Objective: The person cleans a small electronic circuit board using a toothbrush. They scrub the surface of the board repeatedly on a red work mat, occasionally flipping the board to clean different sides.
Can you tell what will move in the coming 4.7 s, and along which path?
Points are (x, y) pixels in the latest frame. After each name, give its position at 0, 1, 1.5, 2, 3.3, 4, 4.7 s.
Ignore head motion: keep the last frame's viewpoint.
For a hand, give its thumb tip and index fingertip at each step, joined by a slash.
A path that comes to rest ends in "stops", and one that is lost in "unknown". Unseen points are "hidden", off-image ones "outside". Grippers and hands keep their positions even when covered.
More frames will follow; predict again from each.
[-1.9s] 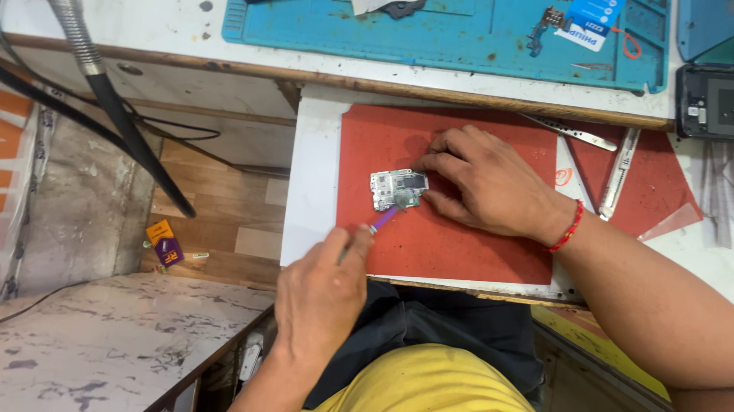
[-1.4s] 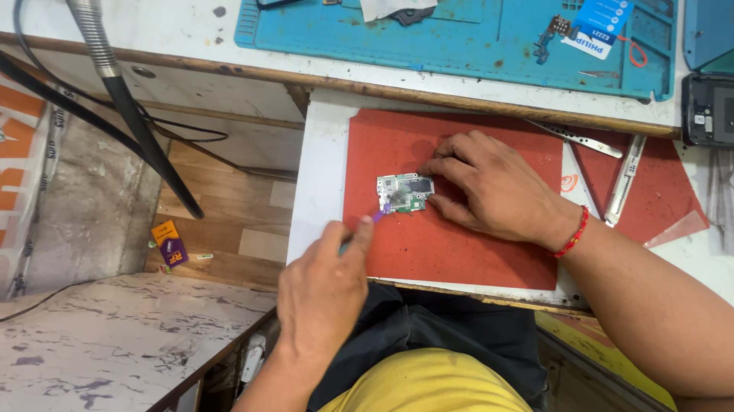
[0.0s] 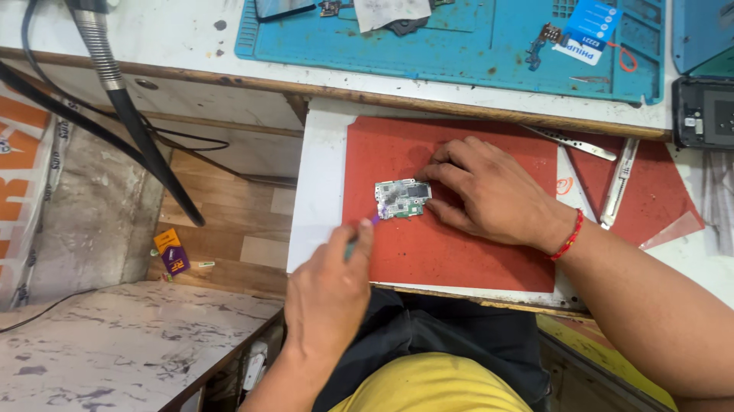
purple toothbrush: (373, 221) (372, 216) (364, 210) (358, 210) (372, 214) (364, 211) (397, 227)
left hand: (356, 252)/(368, 224) (353, 251)/(366, 221) (352, 246)/(362, 219) (345, 248)/(354, 221) (355, 250)/(366, 218) (350, 249)/(359, 221) (371, 255)/(382, 223)

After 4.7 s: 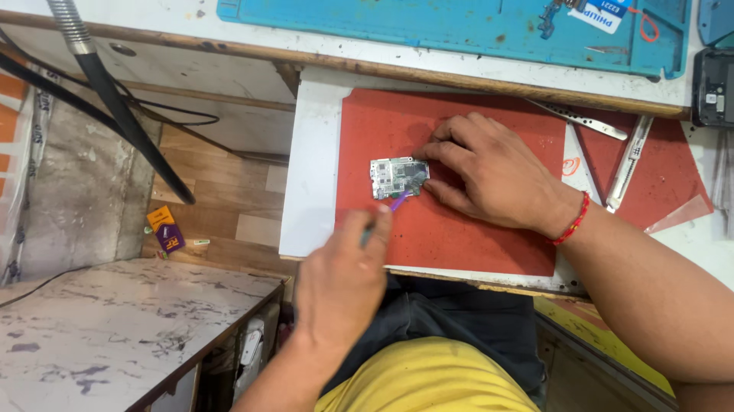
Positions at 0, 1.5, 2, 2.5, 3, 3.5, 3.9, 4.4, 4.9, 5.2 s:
purple toothbrush: (392, 207) (376, 206) (384, 210) (365, 203) (361, 193) (384, 213) (371, 195) (432, 207) (433, 206) (428, 200)
small green and silver circuit board: (399, 177) (400, 176) (397, 178) (395, 180) (398, 181) (399, 182) (375, 175) (394, 179) (406, 184) (412, 193)
left hand: (365, 237)/(376, 204) (346, 239)/(358, 206) (354, 245)/(367, 210) (348, 239)/(361, 202) (343, 236)/(357, 203) (373, 247)/(370, 217) (368, 217)/(399, 210) (404, 210)/(375, 165) (409, 209)/(387, 160) (411, 218)/(393, 176)
right hand: (433, 188)/(425, 154) (432, 186)/(428, 156) (430, 187)/(427, 156) (429, 189)/(426, 156) (429, 191)/(427, 158) (430, 195)/(426, 159) (406, 257)/(389, 211) (488, 243)/(455, 194) (485, 249)/(450, 192) (478, 236)/(447, 185)

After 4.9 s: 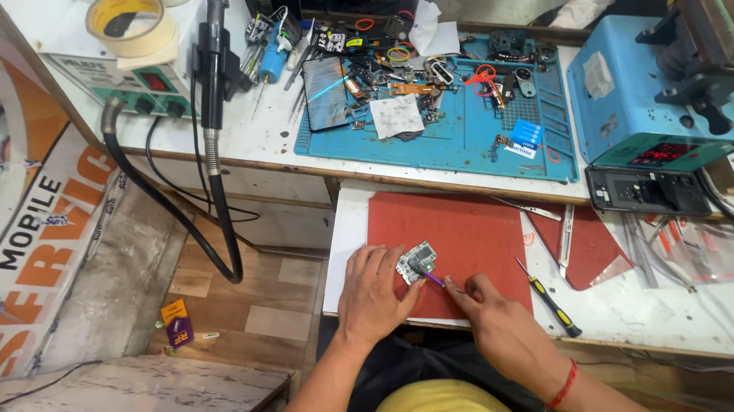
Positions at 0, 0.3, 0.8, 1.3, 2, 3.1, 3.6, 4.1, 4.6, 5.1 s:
purple toothbrush: (436, 279) (432, 275) (437, 278) (445, 266) (437, 263) (429, 257) (435, 261) (440, 294) (420, 264) (420, 271)
left hand: (419, 281)/(401, 246) (421, 288)/(406, 257) (421, 287)/(405, 259) (415, 291)/(401, 266) (416, 286)/(394, 266) (414, 289)/(388, 268) (413, 288)/(389, 267) (415, 290)/(385, 256) (416, 287)/(387, 254) (416, 286)/(390, 264)
right hand: (479, 310)/(448, 268) (473, 301)/(445, 263) (471, 301)/(449, 267) (489, 303)/(455, 262) (475, 299)/(446, 262) (472, 305)/(433, 269) (472, 305)/(438, 268) (484, 320)/(442, 279) (467, 304)/(430, 268) (469, 301)/(431, 263)

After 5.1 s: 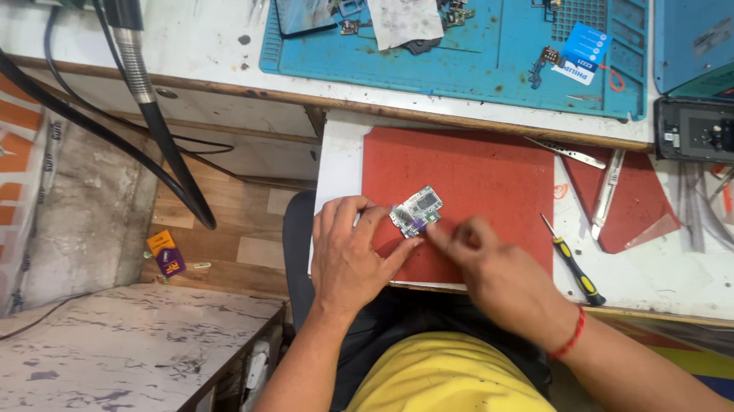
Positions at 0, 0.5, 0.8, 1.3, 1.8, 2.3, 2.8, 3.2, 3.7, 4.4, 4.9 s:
purple toothbrush: (420, 224) (417, 224) (426, 218) (447, 230) (449, 236) (434, 234) (463, 204) (423, 230) (426, 217) (424, 210) (435, 212)
right hand: (475, 260)/(435, 216) (469, 264)/(429, 224) (476, 265)/(434, 223) (495, 279)/(459, 221) (494, 273)/(461, 222) (488, 262)/(455, 218) (499, 257)/(473, 209) (480, 268)/(442, 220) (469, 259)/(433, 214) (476, 264)/(437, 220) (484, 252)/(446, 206)

